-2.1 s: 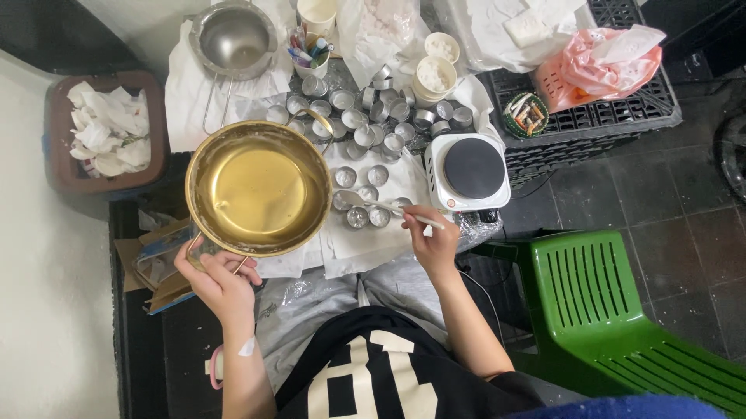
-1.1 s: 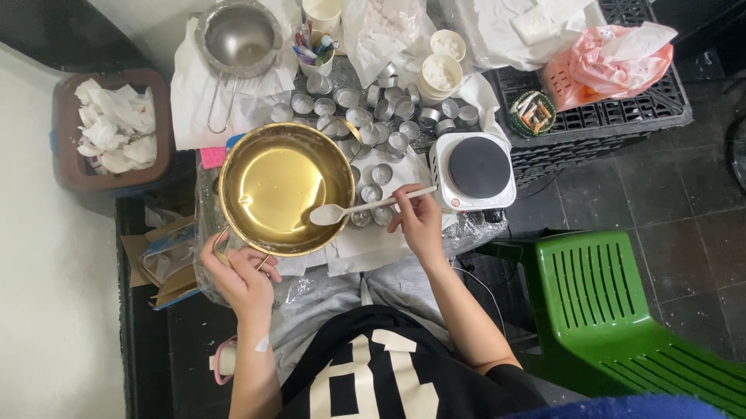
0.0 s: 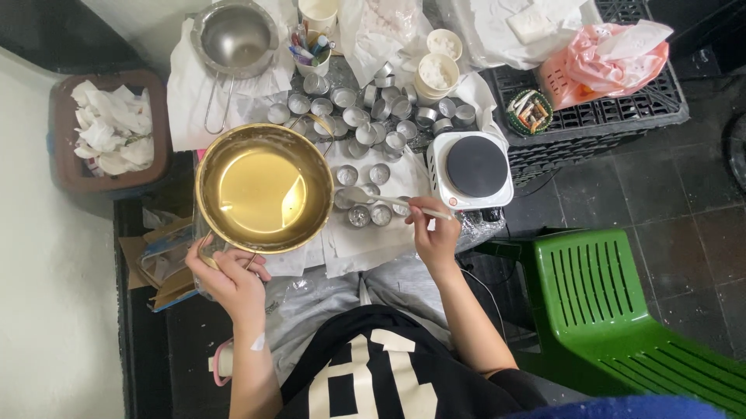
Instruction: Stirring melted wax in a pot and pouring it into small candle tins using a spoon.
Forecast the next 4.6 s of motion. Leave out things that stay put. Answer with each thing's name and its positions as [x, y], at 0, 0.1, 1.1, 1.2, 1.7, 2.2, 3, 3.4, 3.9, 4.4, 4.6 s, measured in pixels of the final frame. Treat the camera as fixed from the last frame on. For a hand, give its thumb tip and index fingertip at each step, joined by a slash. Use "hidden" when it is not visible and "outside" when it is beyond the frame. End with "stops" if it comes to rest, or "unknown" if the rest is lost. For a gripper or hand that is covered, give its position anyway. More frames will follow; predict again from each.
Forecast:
gold metal pot: [265, 189] [264, 189] [305, 192] [307, 192] [310, 192] [294, 188] [297, 189] [309, 190] [307, 192] [289, 188] [278, 188]
long white plastic spoon: [397, 204] [402, 199] [387, 212] [394, 213] [432, 222] [437, 226] [440, 225] [398, 214] [390, 213] [415, 203] [424, 202]
left hand: [220, 250]/[213, 234] [220, 251]/[213, 235] [252, 251]/[246, 232] [255, 249]/[249, 232] [261, 247]/[254, 231] [246, 251]/[239, 232] [250, 251]/[242, 233] [260, 252]/[254, 235] [259, 248]/[253, 232] [247, 247]/[237, 232] [236, 249]/[225, 232]
right hand: [415, 204]/[414, 202] [423, 199]/[423, 197] [416, 201]/[412, 202] [424, 206]/[420, 207] [461, 221]/[457, 221] [460, 229]/[458, 226] [467, 231]/[465, 227] [419, 214]/[417, 211] [421, 207]/[416, 207] [443, 202]/[439, 202] [451, 202]/[446, 203]

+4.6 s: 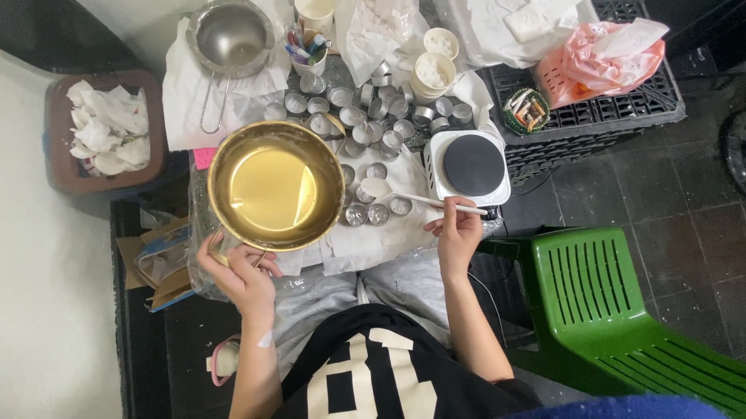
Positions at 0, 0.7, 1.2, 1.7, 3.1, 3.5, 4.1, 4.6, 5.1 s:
gold metal pot: [276, 186] [267, 184] [277, 187] [288, 190] [261, 175] [258, 178] [266, 179] [298, 186] [301, 176]
long white plastic spoon: [423, 200] [420, 204] [412, 200] [370, 206] [403, 182] [396, 185] [408, 183] [381, 197] [394, 191]
left hand: [234, 248]/[223, 231] [220, 252]/[212, 234] [228, 252]/[221, 234] [239, 253]/[231, 236] [237, 243]/[222, 226] [229, 246]/[217, 230] [232, 245]/[223, 229] [258, 244]/[247, 228] [263, 235]/[251, 220]
right hand: [450, 201]/[446, 201] [437, 210]/[438, 208] [444, 199]/[440, 199] [392, 197]/[391, 197] [430, 181]/[425, 180] [412, 189]/[413, 186] [438, 186]/[434, 186] [403, 186]/[402, 185] [426, 187]/[421, 186]

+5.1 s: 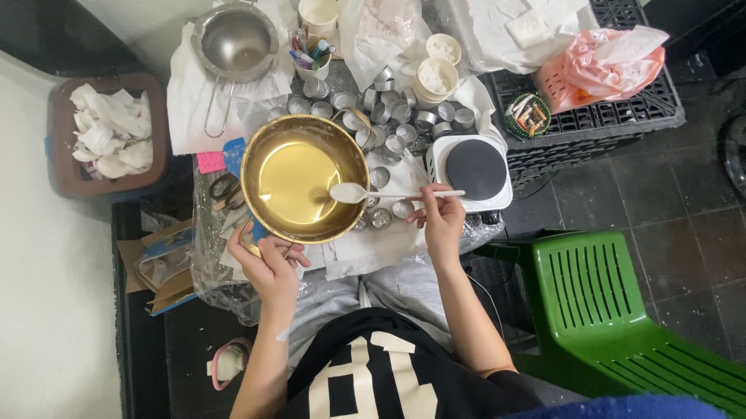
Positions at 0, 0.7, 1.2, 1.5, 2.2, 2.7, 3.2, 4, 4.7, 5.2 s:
gold metal pot: [305, 179] [298, 177] [295, 179] [302, 180] [315, 179] [315, 171] [304, 171] [315, 177] [345, 188] [338, 186]
long white plastic spoon: [396, 194] [432, 190] [429, 192] [423, 191] [390, 205] [425, 192] [434, 190] [430, 202] [423, 211] [457, 214]
left hand: [267, 238]/[256, 223] [259, 235]/[250, 221] [257, 239]/[245, 223] [262, 239]/[252, 223] [269, 236]/[261, 219] [271, 223]/[264, 209] [263, 227]/[250, 210] [270, 232]/[259, 215] [287, 237]/[282, 220] [285, 234]/[279, 219]
right hand: [428, 191]/[423, 189] [455, 194]/[454, 191] [443, 199]/[444, 196] [452, 196]/[451, 193] [421, 199]/[418, 199] [455, 194]/[451, 195] [454, 198]/[454, 195] [461, 202]/[458, 201] [459, 204]/[448, 207] [491, 212]/[482, 215]

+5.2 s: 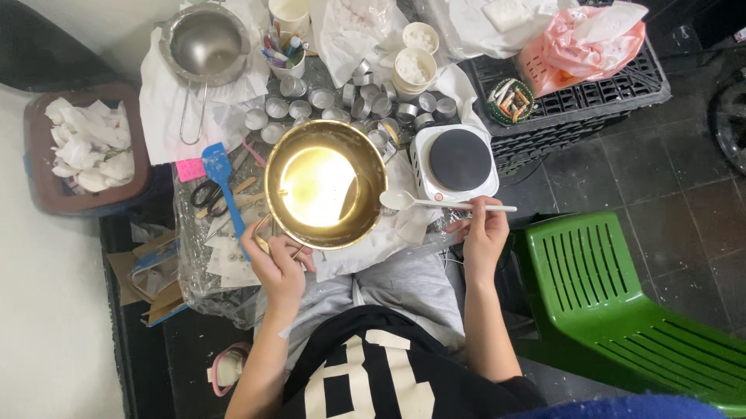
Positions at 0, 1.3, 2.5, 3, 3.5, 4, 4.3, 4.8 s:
gold metal pot: [325, 184] [288, 184] [379, 143] [470, 164] [495, 169] [495, 169] [495, 169] [491, 174]
long white plastic spoon: [448, 205] [457, 212] [556, 220] [572, 229] [562, 226] [554, 224] [551, 223] [563, 227]
left hand: [276, 236]/[268, 221] [247, 246]/[233, 230] [310, 186]/[308, 171] [408, 187]/[409, 177] [427, 219]/[425, 199] [305, 242]/[309, 233] [383, 239]/[374, 228] [438, 212]/[428, 185]
right hand: [481, 200]/[473, 204] [478, 215]/[476, 214] [605, 250]/[586, 236] [617, 261]/[600, 247] [603, 251]/[588, 241] [593, 247]/[580, 238] [592, 245]/[579, 236] [604, 251]/[592, 244]

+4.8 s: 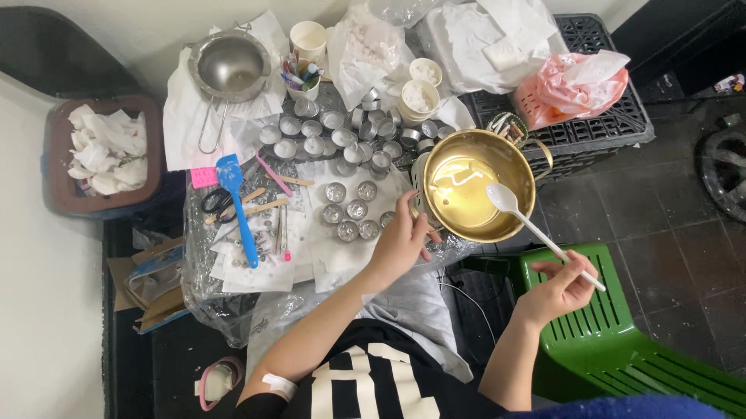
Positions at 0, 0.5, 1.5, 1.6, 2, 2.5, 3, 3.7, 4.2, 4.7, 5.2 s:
gold metal pot: [478, 186] [454, 189] [279, 149] [275, 144] [247, 96] [230, 85] [210, 88] [214, 93] [263, 92] [282, 93] [281, 81]
long white plastic spoon: [544, 239] [532, 233] [353, 161] [352, 155] [354, 114] [363, 107] [365, 111] [364, 99] [349, 89] [357, 114] [387, 99]
left hand: [427, 219]/[418, 195] [396, 199]/[397, 183] [214, 201]/[211, 180] [211, 189]/[207, 168] [196, 156]/[191, 134] [190, 145]/[178, 126] [175, 156]/[160, 136] [176, 159]/[161, 139] [219, 151]/[208, 129] [239, 142]/[230, 123] [241, 128]/[232, 109]
right hand: [583, 262]/[572, 255] [570, 255]/[557, 247] [384, 133]/[377, 141] [384, 130]/[374, 139] [394, 86]/[384, 95] [399, 83]/[389, 93] [396, 88]/[388, 96] [394, 79]/[385, 85] [377, 70]/[369, 77] [387, 83]/[379, 95] [422, 76]/[410, 88]

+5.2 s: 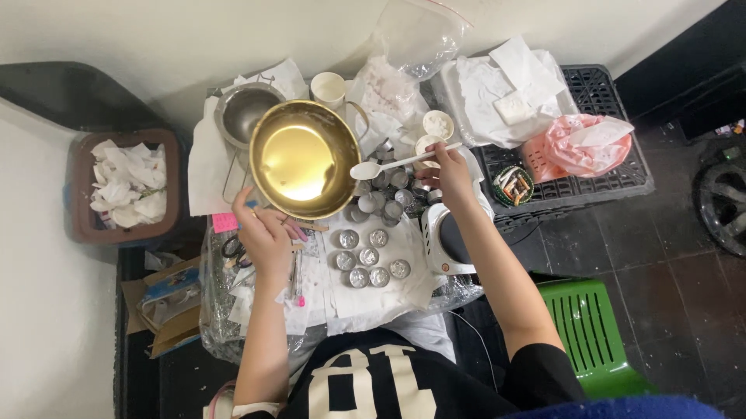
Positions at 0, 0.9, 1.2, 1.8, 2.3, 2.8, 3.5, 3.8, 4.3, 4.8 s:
gold metal pot: [305, 159] [263, 166] [263, 165] [318, 164] [331, 171] [289, 175] [280, 179] [283, 183] [338, 177] [349, 174]
long white plastic spoon: [406, 161] [401, 164] [398, 167] [402, 160] [402, 174] [421, 171] [411, 181] [431, 167] [410, 174] [419, 184]
left hand: [263, 206]/[256, 187] [223, 224]/[210, 202] [222, 224]/[211, 203] [266, 215]/[260, 195] [280, 217]/[275, 197] [246, 228]/[237, 207] [237, 233]/[229, 213] [240, 236]/[232, 216] [285, 227]/[277, 205] [299, 220]/[292, 197]
right hand: [441, 143]/[429, 151] [420, 152]/[415, 154] [420, 157]/[415, 157] [431, 145]/[423, 151] [439, 151]/[429, 159] [454, 151]/[445, 157] [432, 169]/[428, 172] [469, 148]/[457, 156] [444, 153]/[434, 161] [455, 160]/[445, 170]

